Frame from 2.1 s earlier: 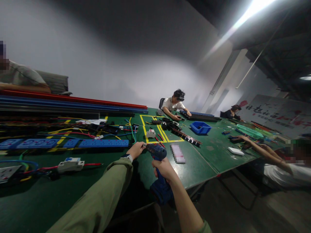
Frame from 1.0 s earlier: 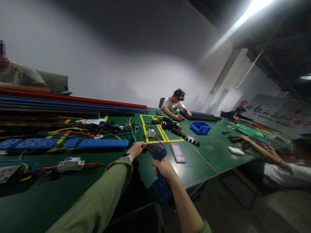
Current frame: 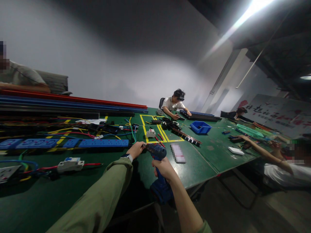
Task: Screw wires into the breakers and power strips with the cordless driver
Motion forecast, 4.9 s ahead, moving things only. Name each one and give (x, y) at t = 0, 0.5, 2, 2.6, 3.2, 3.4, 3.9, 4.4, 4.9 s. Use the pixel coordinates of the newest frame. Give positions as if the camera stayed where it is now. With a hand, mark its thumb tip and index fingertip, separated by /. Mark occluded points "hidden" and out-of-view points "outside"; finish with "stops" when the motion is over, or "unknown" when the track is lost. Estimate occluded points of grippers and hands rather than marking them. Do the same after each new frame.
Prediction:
blue cordless driver: (160, 169) (160, 169) (160, 169) (160, 169) (160, 169) (160, 169) (160, 169) (163, 173) (203, 157)
right hand: (153, 164)/(153, 162) (153, 163)/(153, 161) (154, 164)/(153, 162) (154, 164)/(154, 163) (154, 164)/(153, 162) (154, 164)/(154, 162) (154, 164)/(154, 163) (156, 165)/(156, 163) (198, 149)/(199, 147)

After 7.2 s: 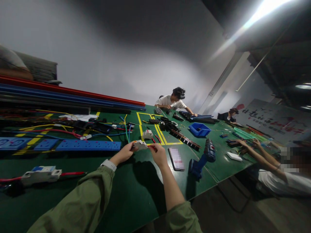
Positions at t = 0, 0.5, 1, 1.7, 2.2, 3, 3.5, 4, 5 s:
blue cordless driver: (204, 160) (204, 160) (204, 160) (204, 160) (204, 160) (204, 160) (204, 161) (194, 165) (164, 179)
white circuit breaker: (140, 146) (141, 148) (141, 149) (142, 151) (143, 152) (142, 152) (142, 151) (141, 149) (141, 146)
short red wire: (151, 146) (151, 148) (151, 149) (150, 151) (150, 152) (151, 152) (150, 152) (149, 149) (149, 146)
left hand: (140, 148)/(141, 143) (139, 151)/(140, 148) (139, 152)/(140, 149) (140, 153)/(141, 151) (142, 155)/(149, 152) (142, 155)/(148, 150) (141, 153)/(146, 149) (141, 151)/(146, 147) (138, 149)/(145, 144)
right hand: (151, 147)/(149, 147) (151, 150)/(150, 150) (150, 152)/(147, 150) (150, 152)/(148, 151) (151, 152)/(149, 150) (156, 152)/(157, 148) (200, 159)/(211, 158) unknown

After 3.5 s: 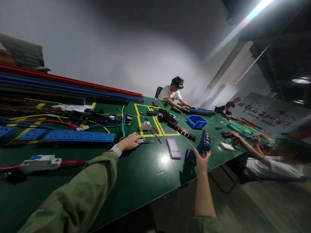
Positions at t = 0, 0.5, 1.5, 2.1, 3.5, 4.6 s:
blue cordless driver: (200, 150) (191, 154) (163, 166) (161, 167) stops

